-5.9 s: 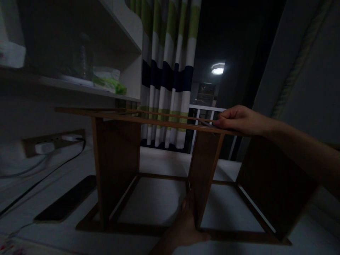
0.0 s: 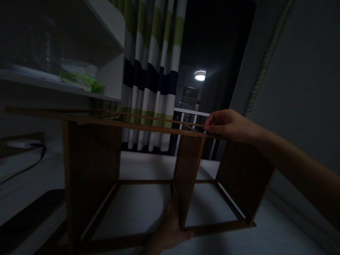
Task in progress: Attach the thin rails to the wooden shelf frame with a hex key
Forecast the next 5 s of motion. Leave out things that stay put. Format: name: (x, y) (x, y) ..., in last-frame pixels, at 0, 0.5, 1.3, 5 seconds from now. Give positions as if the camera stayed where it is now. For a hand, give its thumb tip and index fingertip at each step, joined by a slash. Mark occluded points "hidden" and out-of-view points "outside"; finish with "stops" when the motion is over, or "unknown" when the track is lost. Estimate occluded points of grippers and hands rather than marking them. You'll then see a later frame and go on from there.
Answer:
left hand: (192, 238)/(180, 193) (192, 237)/(177, 194) (192, 238)/(177, 194) (190, 227)/(181, 196)
right hand: (204, 130)/(206, 130) (202, 130)/(207, 130) (198, 125)/(206, 129) (196, 127)/(207, 133)

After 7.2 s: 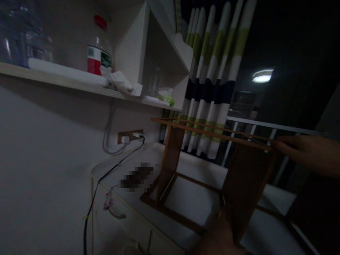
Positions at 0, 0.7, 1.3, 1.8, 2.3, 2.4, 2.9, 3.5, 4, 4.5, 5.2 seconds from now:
left hand: (249, 247)/(238, 209) (238, 241)/(230, 221) (237, 239)/(229, 227) (241, 240)/(229, 215) (295, 154)/(281, 142) (290, 152)/(272, 146) (279, 152)/(271, 147) (278, 151)/(272, 144) (274, 167)/(276, 154) (292, 166)/(283, 154) (282, 140)/(280, 145)
right hand: (270, 143)/(270, 148) (275, 138)/(285, 152) (308, 138)/(319, 152) (295, 140)/(303, 149) (298, 139)/(301, 151) (297, 140)/(301, 152) (277, 139)/(285, 150) (280, 141)/(286, 149) (273, 138)/(278, 147) (278, 118)/(275, 132) (270, 112)/(264, 126)

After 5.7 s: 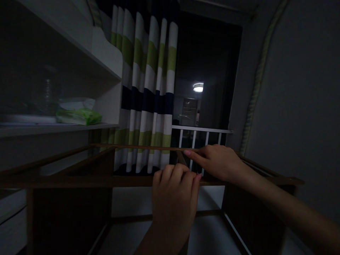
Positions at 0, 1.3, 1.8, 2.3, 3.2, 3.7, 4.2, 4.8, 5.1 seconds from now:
small metal hex key: hidden hidden (203, 175) (203, 173) hidden hidden (189, 170) (197, 171) (205, 176)
left hand: (196, 176)/(195, 182) (193, 177)/(193, 183) (194, 177)/(195, 184) (194, 177)/(195, 182) (192, 183)/(195, 185) (194, 178)/(196, 179) stops
right hand: (186, 152)/(201, 165) (189, 178)/(190, 186) (216, 181)/(206, 178) (213, 173)/(205, 173) (194, 200)/(191, 203) (179, 181)/(178, 178) (176, 167)/(177, 163) (193, 161)/(197, 170) (211, 177)/(214, 178)

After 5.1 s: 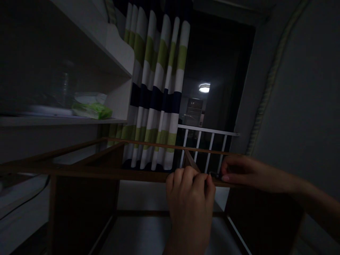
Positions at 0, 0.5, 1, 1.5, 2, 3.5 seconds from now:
left hand: (206, 176)/(208, 182) (205, 178)/(207, 182) (206, 178)/(207, 181) (207, 182)/(208, 182) (203, 184)/(207, 180) (203, 179)/(205, 180)
right hand: (223, 178)/(225, 179) (228, 182)/(235, 184) unknown

